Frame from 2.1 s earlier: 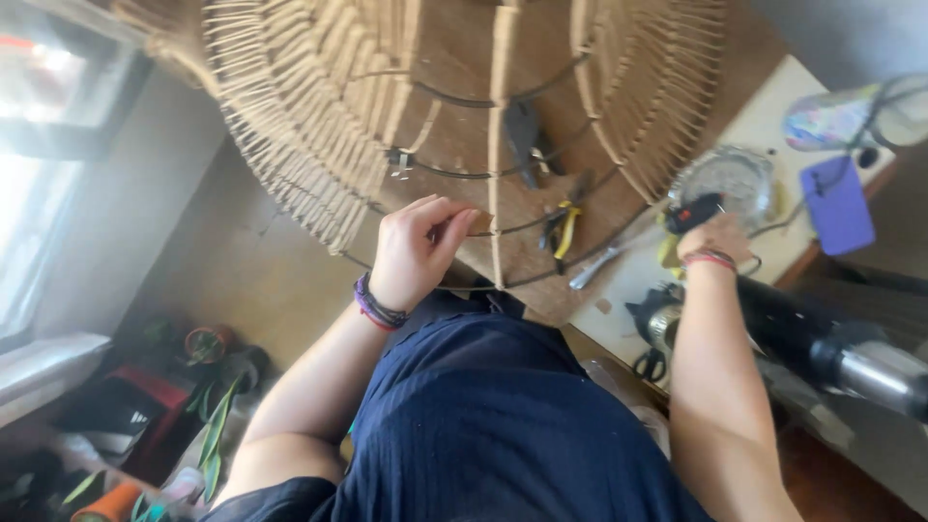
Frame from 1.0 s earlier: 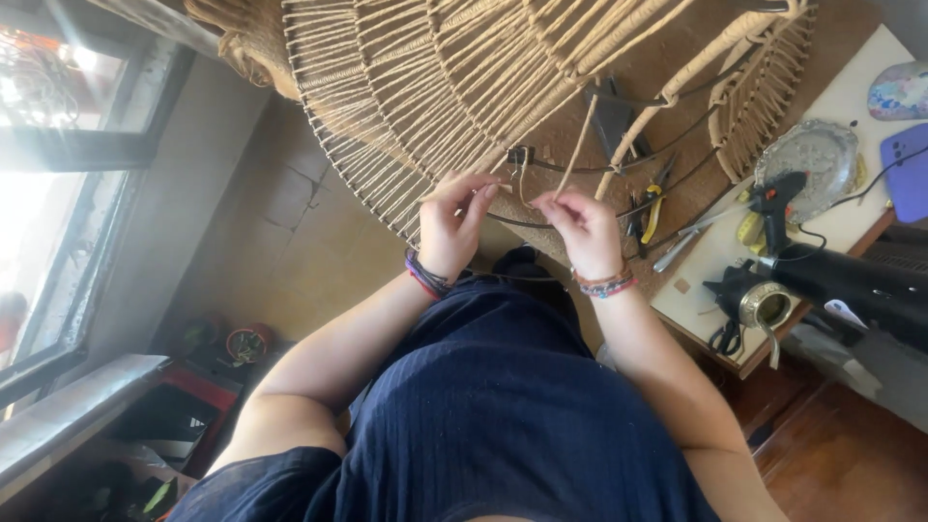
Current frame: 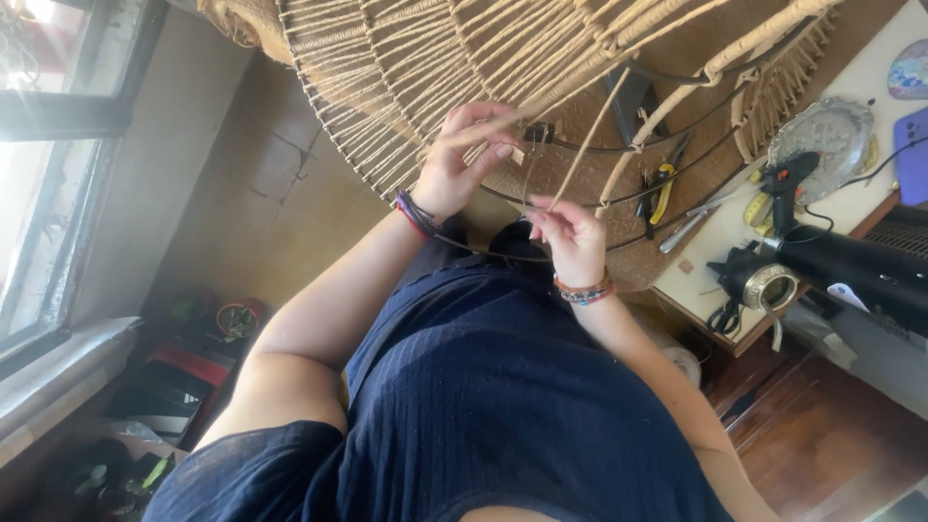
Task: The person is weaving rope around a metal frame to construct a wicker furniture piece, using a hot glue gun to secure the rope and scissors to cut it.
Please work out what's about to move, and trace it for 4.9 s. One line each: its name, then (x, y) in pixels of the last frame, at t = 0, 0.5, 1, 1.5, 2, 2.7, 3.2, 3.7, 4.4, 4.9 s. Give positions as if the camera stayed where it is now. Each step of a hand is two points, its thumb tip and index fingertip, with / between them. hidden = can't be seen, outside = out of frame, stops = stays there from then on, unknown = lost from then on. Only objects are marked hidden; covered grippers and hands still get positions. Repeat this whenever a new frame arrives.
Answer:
loose strand of tan rope: (548, 212) (564, 223) (577, 197) (586, 188) (583, 185) (583, 190) (582, 193) (579, 202) stops
left hand: (515, 147)/(519, 142) (511, 167)/(518, 161) (553, 182)/(563, 176) (565, 180)/(576, 174) (574, 166)/(571, 173) (570, 178)/(581, 183) (566, 180)/(580, 187) (562, 189)/(576, 193) (563, 186)/(543, 184) (568, 194)/(559, 184)
right hand: (533, 211)/(531, 199) (561, 230)/(555, 235) (557, 228)/(551, 233) (560, 234)/(555, 230) (562, 232)/(556, 230) (569, 229)/(559, 227) (573, 231)/(561, 229) (573, 231)/(560, 234) (570, 226)/(562, 230) (567, 223)/(556, 226)

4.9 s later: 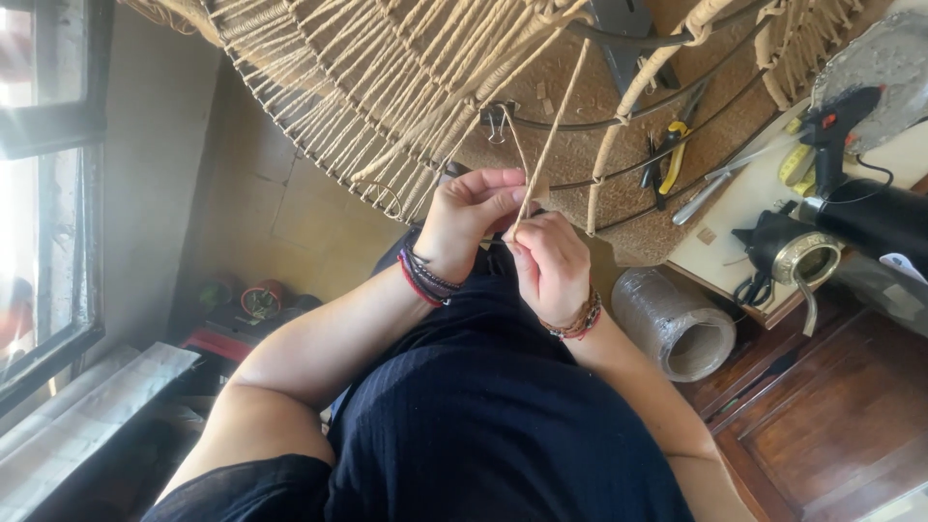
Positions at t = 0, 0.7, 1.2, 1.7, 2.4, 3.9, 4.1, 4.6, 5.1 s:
black-handled scissors: (754, 289) (754, 289) (754, 289) (754, 289) (754, 282) (632, 200) (631, 213) (575, 243) (567, 239)
loose strand of tan rope: (519, 222) (524, 217) (518, 195) (525, 187) (602, 128) (574, 229) (566, 235) (557, 234) (552, 234)
left hand: (530, 192)/(523, 177) (531, 210)/(523, 175) (534, 207)/(524, 178) (542, 201)/(537, 184) (674, 277)/(686, 272) (553, 198)/(533, 179) (545, 203)/(530, 180) (546, 209)/(534, 181) (550, 211)/(535, 182)
right hand: (515, 239)/(507, 239) (536, 192)/(546, 182) (608, 182)/(610, 181) (712, 250)/(711, 249) (733, 296)/(768, 289) (562, 246)/(595, 217) (563, 252)/(594, 217) (554, 283)/(559, 251) (541, 270)/(546, 242)

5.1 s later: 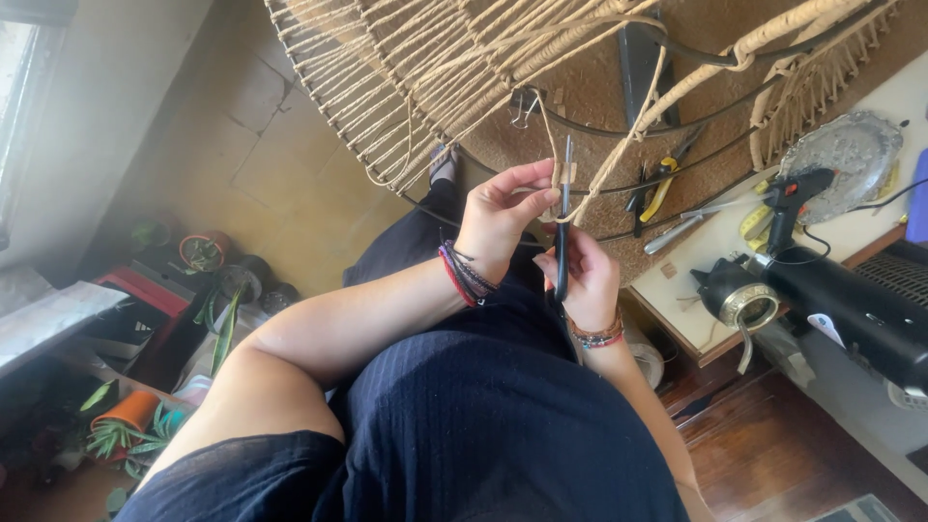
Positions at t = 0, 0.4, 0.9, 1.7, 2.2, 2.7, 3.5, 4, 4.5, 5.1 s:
black and orange hot glue gun: (792, 196) (792, 196) (792, 196) (792, 196) (792, 196) (816, 189) (732, 212) (649, 194) (639, 198) (644, 201)
black-handled scissors: (563, 232) (558, 227) (558, 225) (652, 244) (634, 176) (634, 176) (634, 176) hidden hidden hidden
loose strand of tan rope: (558, 219) (560, 218) (557, 217) (563, 199) (581, 170) (601, 180) (558, 221) (536, 217) (529, 216) (529, 222)
left hand: (562, 195)/(552, 166) (563, 194)/(553, 166) (562, 194)/(554, 164) (551, 181)/(547, 156) (567, 169)/(561, 139) (577, 180)/(570, 152) (552, 192)/(556, 169) (544, 192)/(546, 167) (544, 193)/(548, 167) (542, 199)/(539, 157)
right hand: (536, 254)/(546, 229) (531, 247)/(542, 226) (531, 248)/(541, 229) (622, 257)/(652, 251) (743, 195)/(784, 185) (791, 203)/(826, 204) (712, 239)/(696, 220) (648, 214)/(659, 189) (639, 215)/(654, 188) (639, 215)/(651, 194)

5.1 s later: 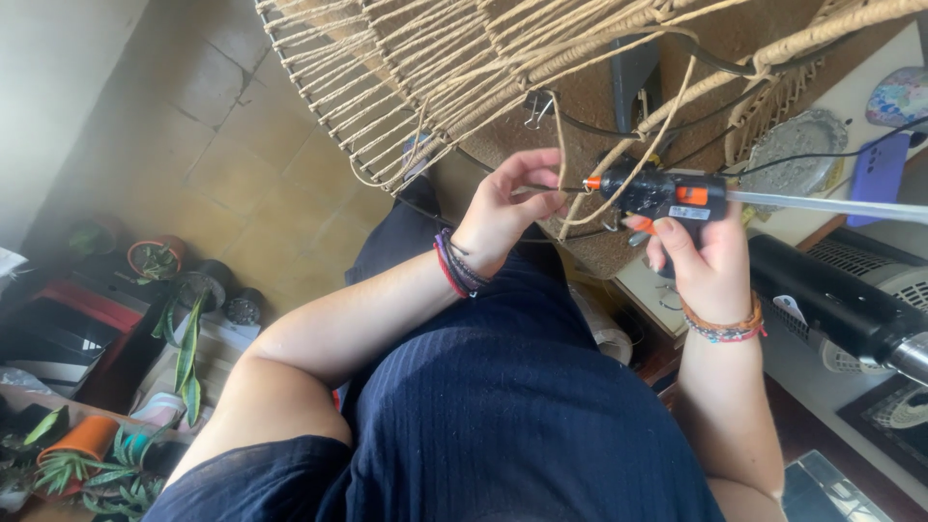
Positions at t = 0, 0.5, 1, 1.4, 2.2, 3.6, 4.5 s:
black and orange hot glue gun: (667, 197) (699, 285) (676, 277) (715, 260) (702, 211) (644, 187) (646, 183)
loose strand of tan rope: (567, 220) (609, 217) (609, 217) (609, 217) (619, 218) (562, 211) (561, 211)
left hand: (565, 196)/(560, 156) (739, 250)/(737, 250) (793, 306)/(768, 302) (616, 160)/(608, 145) (590, 185)/(548, 170) (561, 193)/(557, 163) (560, 194)/(555, 168)
right hand: (662, 211)/(673, 191) (659, 285)/(666, 285) (675, 297)/(686, 291) (708, 280)/(706, 271) (696, 231)/(691, 217) (647, 201)/(655, 183) (644, 195)/(656, 185)

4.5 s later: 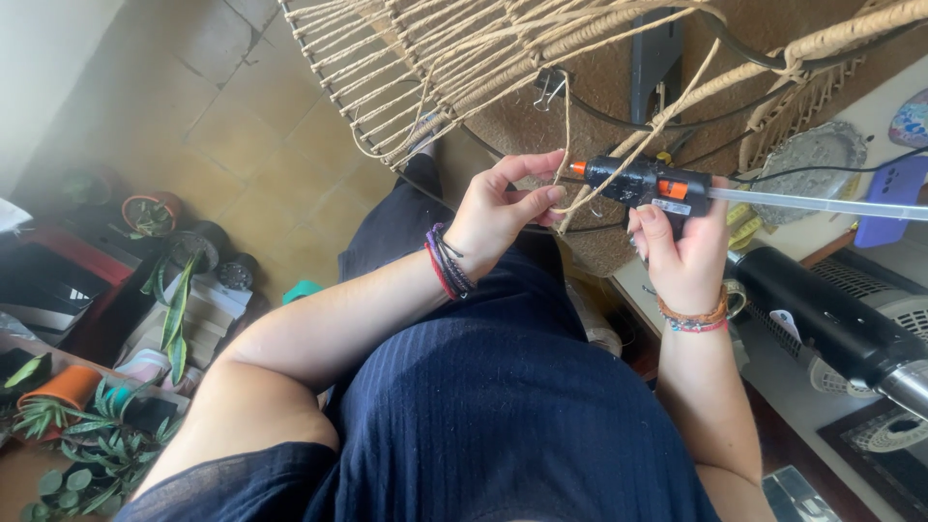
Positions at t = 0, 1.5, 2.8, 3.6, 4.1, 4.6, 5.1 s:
black and orange hot glue gun: (652, 187) (651, 196) (648, 179) (767, 189) (773, 200) stops
loose strand of tan rope: (560, 209) (565, 208) (563, 206) (567, 205) (596, 190) (607, 204) (591, 196)
left hand: (562, 191)/(560, 162) (558, 189)/(561, 161) (553, 185)/(554, 156) (545, 191)/(505, 120) (559, 193)/(533, 132) (544, 163)/(542, 154) (568, 160)/(572, 155)
right hand: (649, 200)/(663, 190) (650, 210)/(671, 194) (648, 195)/(671, 180) (777, 219)/(803, 209) (585, 209)/(594, 191) (582, 206)/(599, 215) (576, 206)/(588, 209)

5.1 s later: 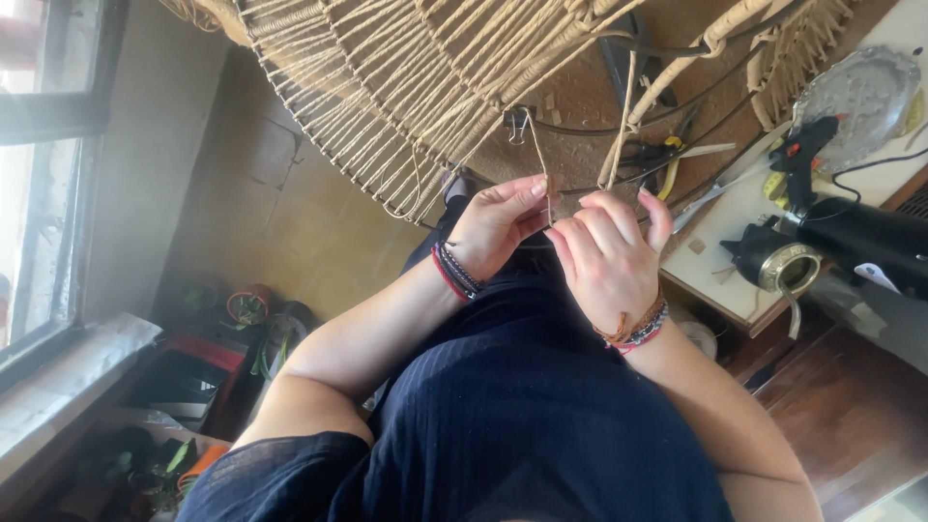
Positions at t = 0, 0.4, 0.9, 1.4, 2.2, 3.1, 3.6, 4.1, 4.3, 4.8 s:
loose strand of tan rope: (551, 218) (558, 217) (558, 217) (557, 215) (553, 218) (555, 219) (590, 211) (669, 173) (669, 173) hidden
left hand: (543, 185)/(549, 178) (555, 183)/(570, 174) (553, 181)/(569, 181) (545, 181)/(555, 130) (559, 170)/(538, 217) (551, 181)/(546, 221) (562, 232)/(565, 246) (728, 284)/(729, 278) (797, 292)/(805, 295) (843, 297)/(853, 321)
right hand: (545, 228)/(561, 227) (550, 223)/(565, 222) (549, 217)/(564, 219) (548, 216)/(564, 219) (549, 225)/(564, 228) (552, 226)/(566, 228) (571, 265)/(563, 253) (792, 353)/(791, 345) (893, 382)/(890, 373) outside

